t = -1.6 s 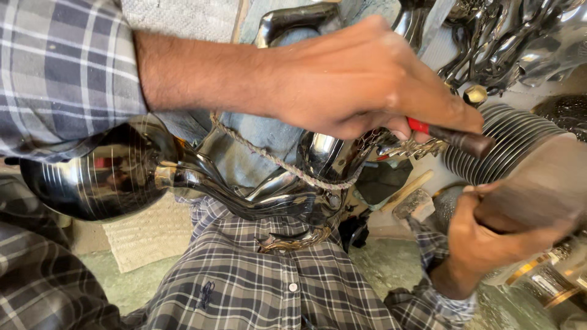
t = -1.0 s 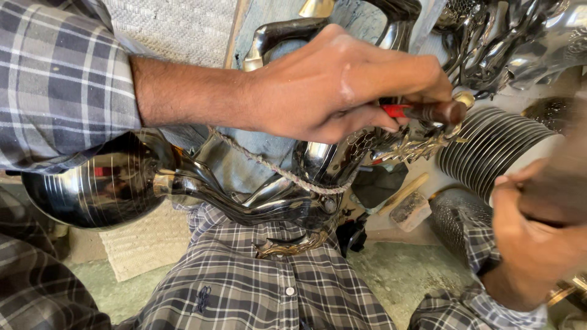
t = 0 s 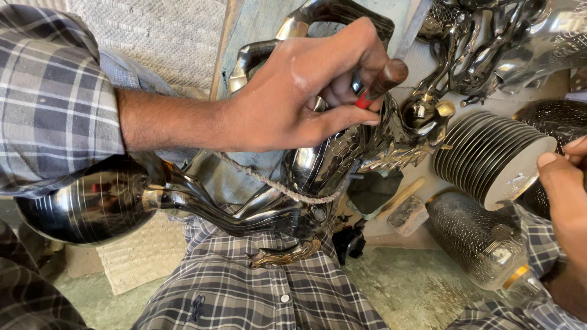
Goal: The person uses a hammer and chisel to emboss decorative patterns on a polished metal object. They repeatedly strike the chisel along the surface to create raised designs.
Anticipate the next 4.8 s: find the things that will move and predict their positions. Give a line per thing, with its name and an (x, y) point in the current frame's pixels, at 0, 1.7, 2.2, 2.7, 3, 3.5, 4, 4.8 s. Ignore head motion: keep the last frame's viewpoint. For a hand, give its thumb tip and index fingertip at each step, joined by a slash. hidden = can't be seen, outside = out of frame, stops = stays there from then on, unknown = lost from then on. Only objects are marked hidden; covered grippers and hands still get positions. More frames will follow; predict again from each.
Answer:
red-banded metal chisel: (379, 86) (358, 80) (313, 220) (282, 317) (259, 159) (226, 98) (271, 112) (349, 137)
dark wooden mallet stick: hidden (395, 172) (400, 162) (396, 166) (393, 153) (360, 113) (398, 131) (393, 167)
braided rope: (280, 188) (280, 188) (280, 188) (280, 188) (280, 188) (281, 153) (300, 92) (265, 106)
left hand: (370, 121)/(362, 79) (341, 113)/(371, 65) unknown
right hand: (555, 179)/(561, 179) (336, 161)/(377, 150) (335, 163)/(373, 144) (329, 164)/(366, 145) (316, 172)/(346, 139) (302, 171)/(321, 132) (315, 170)/(344, 137) (336, 173)/(369, 156)

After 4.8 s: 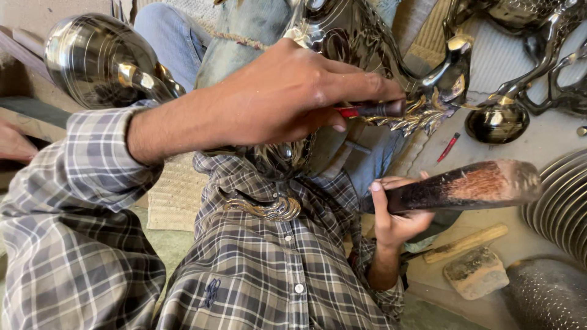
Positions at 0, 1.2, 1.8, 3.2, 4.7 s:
red-banded metal chisel: (369, 110) (337, 99) (322, 95) (372, 117) (286, 96)
dark wooden mallet stick: (451, 190) (431, 113) (463, 94) (501, 116) (393, 87)
left hand: (348, 123)/(401, 90) (318, 105)/(349, 70) (323, 101)/(324, 72) (337, 123)/(388, 98) (303, 105)/(280, 79)
right hand: (379, 183)/(422, 170) (467, 171)/(515, 136) (492, 173)/(532, 127) (419, 173)/(482, 134) (499, 154)/(474, 92)

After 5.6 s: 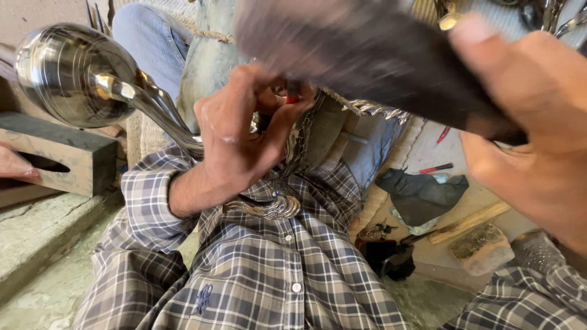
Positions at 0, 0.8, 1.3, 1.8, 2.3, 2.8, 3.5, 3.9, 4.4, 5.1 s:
red-banded metal chisel: (293, 90) (361, 103) (364, 144) (355, 164) (377, 109) (368, 130) (366, 125) (369, 103) (352, 79) (288, 76)
dark wooden mallet stick: (385, 64) (431, 96) (464, 167) (400, 187) (417, 195) (468, 228) (429, 151) (494, 173) (439, 77) (435, 37)
left hand: (298, 93)/(282, 74) (337, 113)/(376, 85) (344, 150)/(385, 142) (329, 166)/(380, 178) (354, 119)/(391, 103) (334, 139)/(395, 132) (333, 125)/(386, 119) (340, 112)/(397, 75) (326, 92)/(365, 50) (292, 85)/(278, 54)
right hand: (485, 118)/(455, 51) (431, 143)/(478, 98) (375, 176)/(441, 164) (382, 175)/(414, 177) (371, 165)/(404, 166) (388, 184)/(451, 194) (381, 171)/(445, 160) (442, 161)/(561, 171) (444, 137)/(508, 88) (510, 118)/(442, 47)

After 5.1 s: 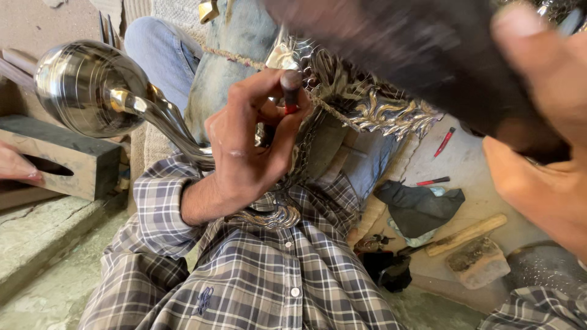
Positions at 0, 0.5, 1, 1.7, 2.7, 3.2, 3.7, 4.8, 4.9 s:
red-banded metal chisel: (291, 92) (277, 95) (295, 97) (361, 110) (320, 93) (338, 104) (363, 140) (353, 163) (353, 163)
dark wooden mallet stick: (431, 60) (416, 60) (398, 79) (434, 111) (419, 110) (424, 103) (459, 162) (414, 204) (394, 194)
left hand: (295, 99)/(283, 71) (298, 101)/(267, 77) (305, 98)/(287, 74) (331, 121)/(378, 91) (312, 109)/(311, 76) (326, 113)/(356, 85) (339, 139)/(372, 130) (325, 166)/(350, 169) (327, 166)/(358, 170)
right hand: (503, 138)/(437, 70) (503, 129)/(505, 46) (498, 126)/(461, 47) (414, 165)/(473, 124) (433, 153)/(479, 133) (446, 156)/(483, 99) (374, 186)/(445, 164) (361, 191)/(417, 200) (359, 188)/(409, 194)

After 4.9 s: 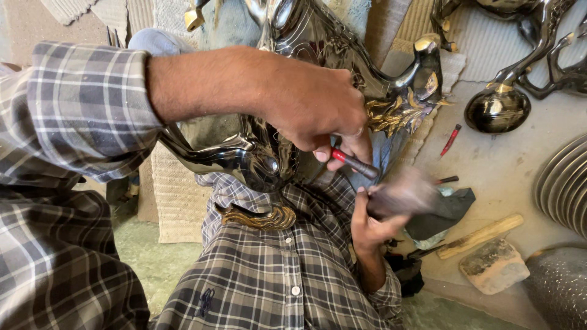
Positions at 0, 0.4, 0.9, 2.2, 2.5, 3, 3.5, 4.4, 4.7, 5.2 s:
red-banded metal chisel: (354, 163) (361, 143) (353, 117) (357, 164) (363, 142) (338, 101) (309, 97) (260, 65) (282, 43) (283, 109)
dark wooden mallet stick: (402, 195) (400, 169) (456, 174) (406, 185) (439, 170) (421, 92) (386, 59) (419, 64) (418, 92) (387, 99)
polished metal horse statue on a ball: (298, 73) (298, 73) (298, 73) (298, 73) (298, 73) (298, 73) (298, 73) (298, 73) (303, 88) (300, 88)
braided rope: (236, 65) (236, 65) (236, 65) (236, 65) (236, 65) (236, 65) (236, 65) (292, 80) (303, 73) (300, 125)
left hand: (328, 167)/(359, 170) (338, 134)/(372, 136) (327, 132)/(363, 106) (329, 161)/(371, 174) (332, 136)/(378, 135) (321, 110)/(348, 75) (303, 108)/(308, 84) (263, 76)/(256, 49) (265, 62)/(272, 37) (246, 104)/(273, 91)
right hand: (365, 190)/(416, 195) (367, 188)/(425, 179) (389, 185)/(466, 188) (377, 192)/(440, 209) (381, 190)/(448, 176) (448, 147)/(486, 92) (462, 124)/(471, 36) (378, 136)/(405, 95) (357, 145)/(393, 110) (344, 148)/(367, 112)

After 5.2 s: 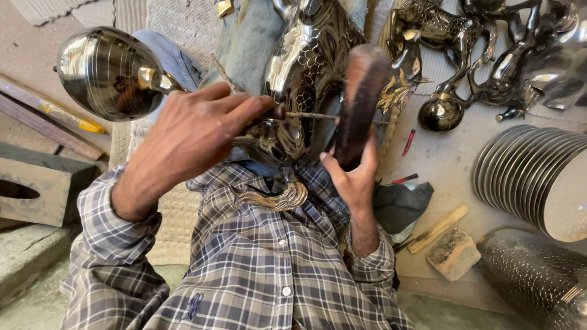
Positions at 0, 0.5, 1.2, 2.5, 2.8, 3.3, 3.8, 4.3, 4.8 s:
red-banded metal chisel: (271, 114) (270, 75) (351, 64) (331, 56) (319, 52) (288, 66) (277, 73) (319, 63) (340, 70)
dark wooden mallet stick: (358, 108) (404, 145) (464, 116) (469, 22) (384, 26) outside (365, 25) (442, 1) (432, 45)
polished metal horse statue on a ball: (303, 82) (315, 78) stops
left hand: (235, 109)/(263, 96) (260, 95)/(277, 68) (339, 91)/(371, 40) (324, 82)/(341, 33) (313, 82)/(321, 21) (298, 85)/(284, 39) (292, 90)/(267, 58) (318, 89)/(318, 42) (331, 93)/(348, 50)
right hand: (323, 154)/(342, 119) (342, 171)/(370, 141) (388, 171)/(441, 131) (440, 105)/(475, 17) (435, 74)/outside (449, 42)/outside (454, 49)/outside (442, 60)/outside (416, 119)/(445, 43)

